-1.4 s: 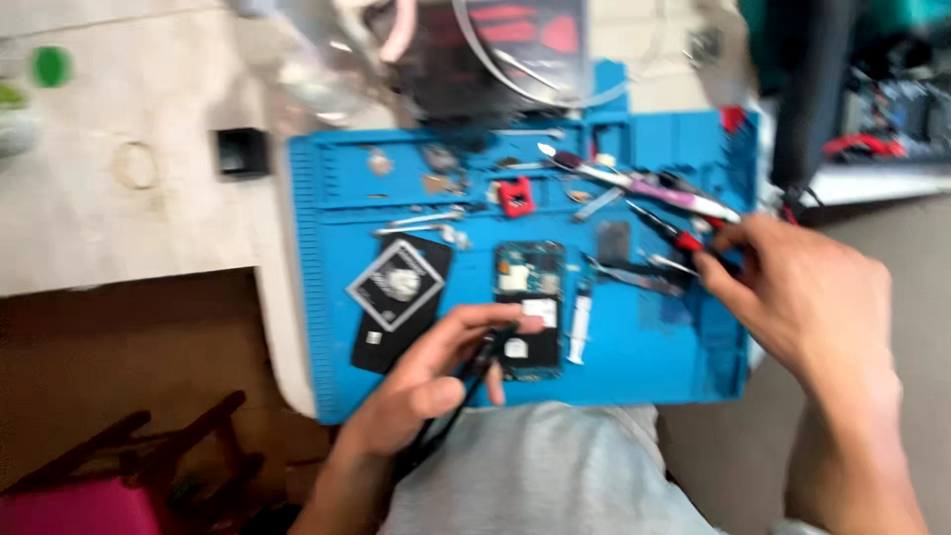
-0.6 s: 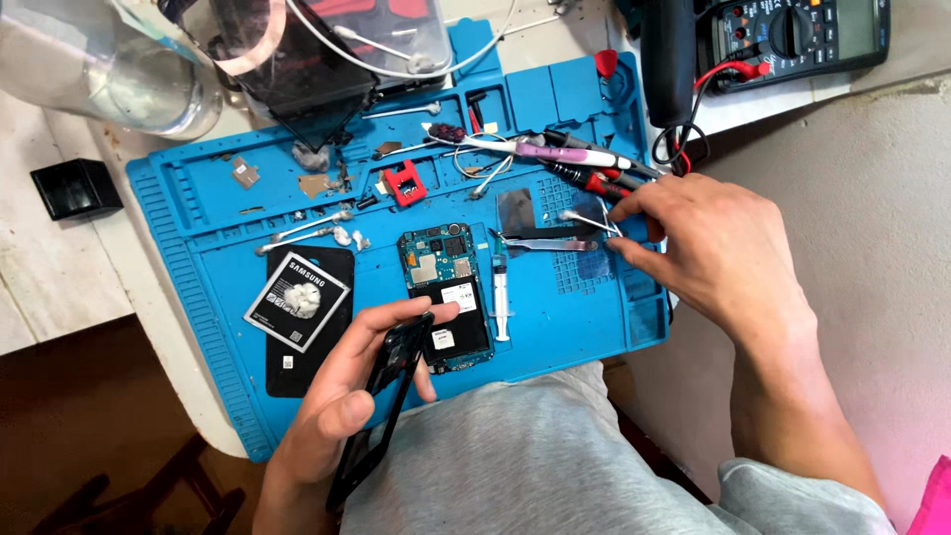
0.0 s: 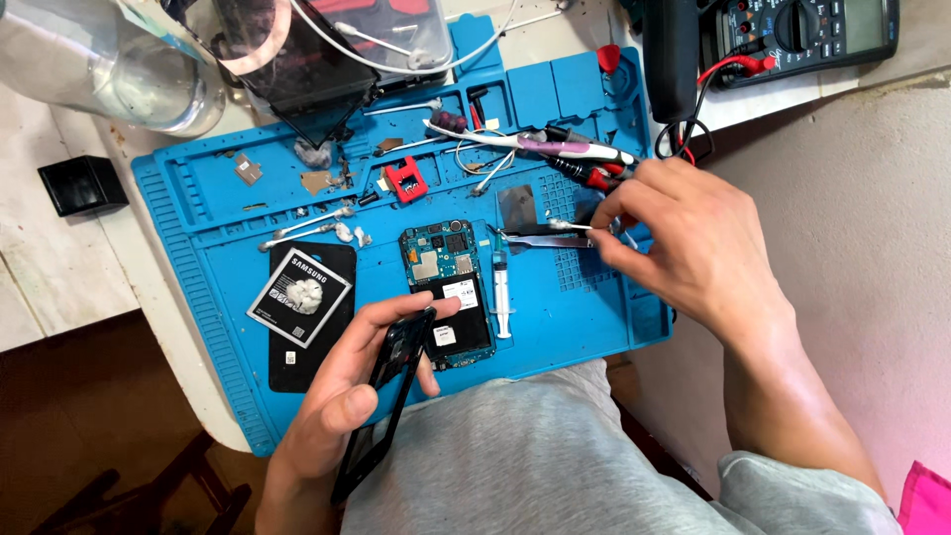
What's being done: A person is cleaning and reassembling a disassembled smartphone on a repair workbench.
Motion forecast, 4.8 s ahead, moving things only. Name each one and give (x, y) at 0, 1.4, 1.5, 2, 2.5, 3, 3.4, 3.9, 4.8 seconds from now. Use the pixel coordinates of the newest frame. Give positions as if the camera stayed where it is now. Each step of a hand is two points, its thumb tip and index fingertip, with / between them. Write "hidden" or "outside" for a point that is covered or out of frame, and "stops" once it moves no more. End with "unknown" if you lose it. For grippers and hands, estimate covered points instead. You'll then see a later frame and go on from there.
black phone mid-frame: (383, 404) (413, 399) (417, 394) (428, 381) (484, 409) (463, 401) (474, 401) (441, 365) (465, 375)
cotton swab with dirty tips: (576, 226) (685, 205) (659, 213) (624, 240) (586, 276) (548, 296) (525, 297) (524, 282) (497, 307)
clean white cotton swab: (614, 222) (614, 222) (614, 222) (614, 222) (543, 268) (522, 276) (541, 262) (530, 256) (513, 276)
left hand: (370, 393)/(429, 301) (386, 401)/(434, 287) (393, 394)/(438, 284) (406, 379)/(446, 273) (484, 422)/(531, 303) (458, 423)/(514, 285) (465, 429)/(514, 293) (404, 345)/(467, 244) (435, 363)/(477, 252)
right hand: (596, 230)/(608, 226) (703, 212)/(713, 214) (678, 221)/(683, 220) (648, 251)/(653, 244) (584, 299)/(610, 288) (546, 314)/(577, 303) (525, 307)/(544, 305) (524, 295)/(541, 286) (512, 318)/(538, 330)

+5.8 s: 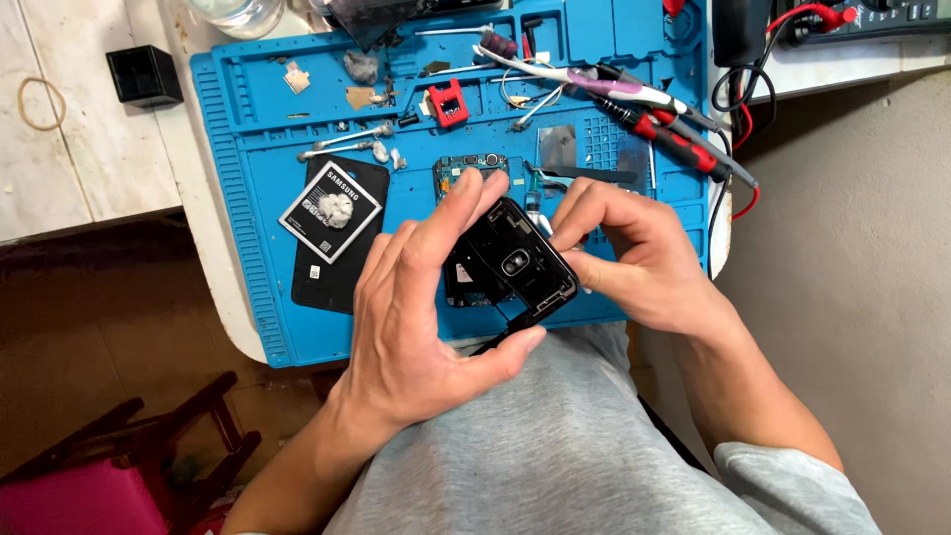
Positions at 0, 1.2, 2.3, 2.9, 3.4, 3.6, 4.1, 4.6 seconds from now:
black phone mid-frame: (499, 279) (490, 252) (484, 250) (436, 279) (452, 292) (465, 304) (474, 310) (481, 311)
cotton swab with dirty tips: hidden (528, 260) (680, 91) stops
clean white cotton swab: (548, 230) (552, 234) (743, 97) (678, 195) (607, 230) (581, 242) (518, 233) (519, 234)
left hand: (539, 320)/(465, 185) (522, 281)/(462, 160) (509, 287)/(443, 152) (390, 244)/(456, 159) (397, 245)/(480, 174) (414, 262)/(496, 187) (434, 270)/(495, 194) (449, 279)/(496, 194)
right hand: (554, 251)/(560, 253) (542, 248)/(560, 256) (655, 114)/(733, 40) (663, 193)/(582, 151) (663, 221)/(613, 251) (627, 251)/(599, 252) (514, 231)/(527, 229) (511, 227)/(528, 230)

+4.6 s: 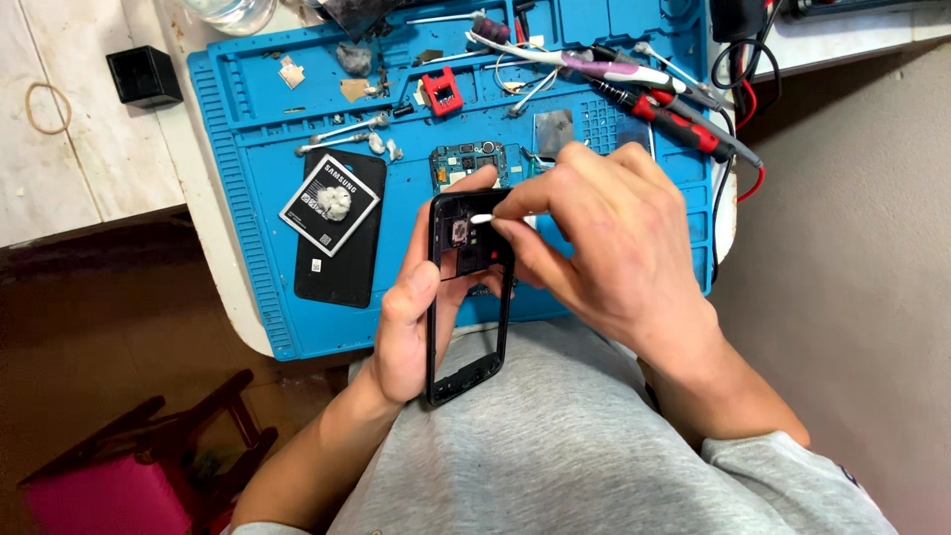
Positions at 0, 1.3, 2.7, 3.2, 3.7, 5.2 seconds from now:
black phone mid-frame: (470, 297) (452, 287) (461, 294) (464, 265) (494, 291) (482, 300)
clean white cotton swab: (508, 218) (564, 197) (517, 223) (545, 206) (523, 185) (535, 222)
left hand: (432, 264)/(485, 179) (405, 257)/(461, 166) (420, 267)/(483, 171) (523, 284)/(439, 161) (462, 248)/(449, 174) (449, 246)/(445, 195)
right hand: (498, 212)/(516, 214) (564, 198)/(561, 208) (516, 224)/(524, 231) (546, 202)/(551, 195) (519, 189)/(532, 183) (540, 219)/(557, 224)

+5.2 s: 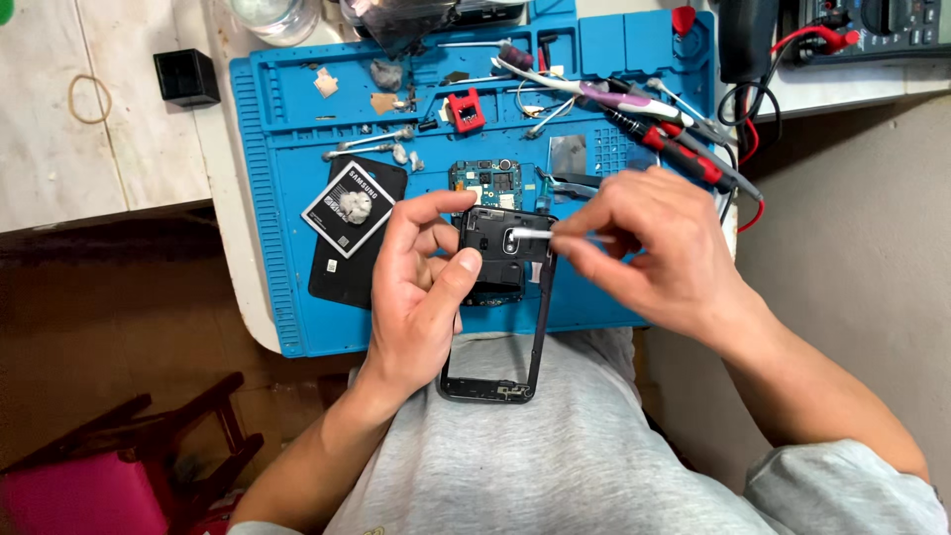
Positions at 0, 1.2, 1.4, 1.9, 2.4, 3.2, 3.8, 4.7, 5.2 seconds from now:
black phone mid-frame: (498, 305) (511, 303) (514, 301) (479, 242) (343, 200) (329, 185) (570, 130) (662, 169) (637, 194)
clean white cotton swab: (553, 235) (686, 200) (674, 192) (675, 219) (675, 219) (675, 219) (675, 219) hidden hidden
left hand: (471, 251)/(469, 204) (485, 251)/(474, 202) (486, 250)/(475, 201) (453, 219)/(429, 158) (651, 373)/(759, 311) (655, 409)/(749, 404) (459, 278)/(448, 194) (467, 331)/(479, 166) (467, 335)/(473, 167)
right hand: (557, 232)/(572, 238) (690, 203)/(710, 215) (675, 194)/(705, 204) (491, 202)/(512, 217) (338, 144)/(387, 165) (329, 128)/(372, 146) (605, 68)/(603, 106) (707, 99)/(669, 83) (690, 136)/(639, 125)

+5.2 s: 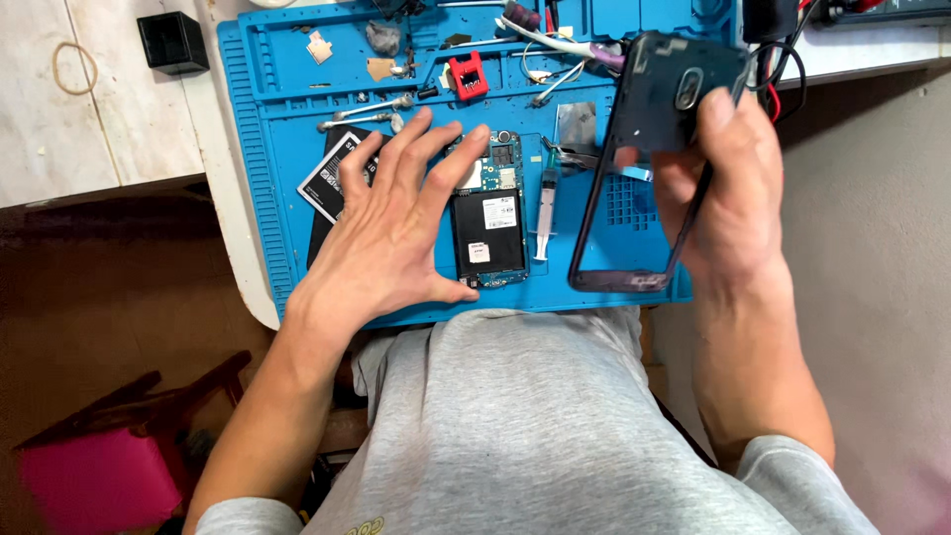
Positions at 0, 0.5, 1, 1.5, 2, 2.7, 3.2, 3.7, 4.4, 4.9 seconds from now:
black phone mid-frame: (654, 163) (594, 188) (617, 248) (589, 236) (587, 265) (596, 260) (594, 258) (591, 260) (602, 288) (599, 313)
phone body with exposed circuit board: (489, 210) (475, 203) (477, 199) (479, 202) (500, 214) (527, 183) (525, 179) (525, 178) (509, 218) (499, 261)
left hand: (473, 314)/(478, 137) (468, 313)/(452, 139) (474, 307)/(452, 147) (480, 307)/(448, 171) (498, 346)/(452, 148) (477, 319)/(441, 176) (482, 292)/(451, 292) (445, 253)/(455, 252) (421, 235)/(477, 142) (430, 265)/(507, 125)
right hand: (715, 98)/(658, 88) (632, 130)/(594, 125) (590, 175)/(549, 199) (554, 173)/(523, 212) (549, 206)/(590, 243) (569, 183)/(605, 220) (569, 179)/(588, 219) (569, 179)/(600, 221) (560, 204)/(610, 237) (553, 237)/(612, 257)

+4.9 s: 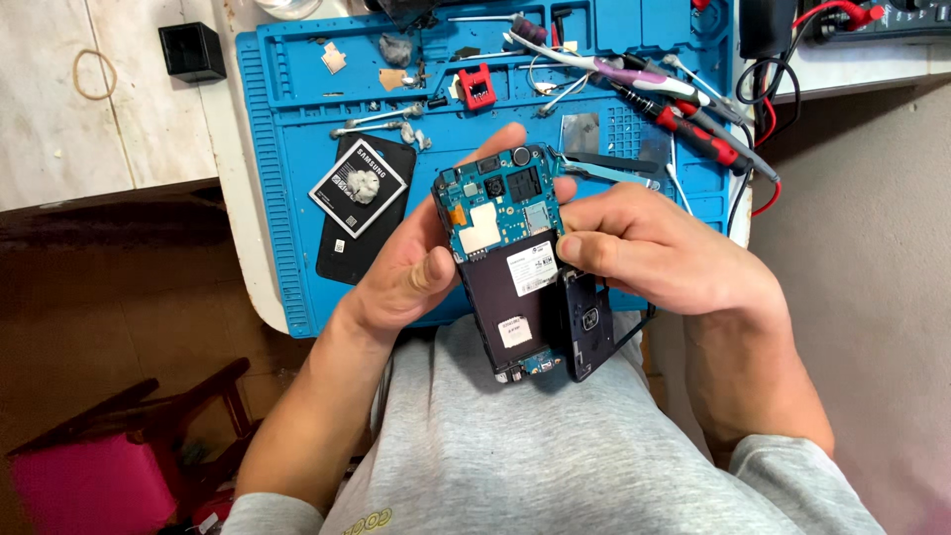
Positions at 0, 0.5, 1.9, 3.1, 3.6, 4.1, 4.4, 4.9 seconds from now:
black phone mid-frame: (603, 315) (593, 312) (649, 223) (501, 227) (497, 220) (500, 213) (497, 214) (493, 211)
phone body with exposed circuit board: (505, 265) (496, 269) (422, 196) (473, 228) (472, 221) (482, 214) stops
left hand: (443, 263)/(515, 133) (438, 284)/(511, 136) (372, 242)/(362, 87) (489, 292)/(441, 200) (483, 290)/(443, 211) (486, 283)/(454, 204) (471, 270)/(438, 181) (474, 274)/(435, 168)
right hand: (558, 241)/(616, 261) (554, 245)/(615, 261) (619, 272)/(594, 159) (509, 280)/(478, 169) (501, 267)/(478, 163) (510, 259)/(494, 146) (489, 292)/(493, 164) (494, 285)/(486, 210)

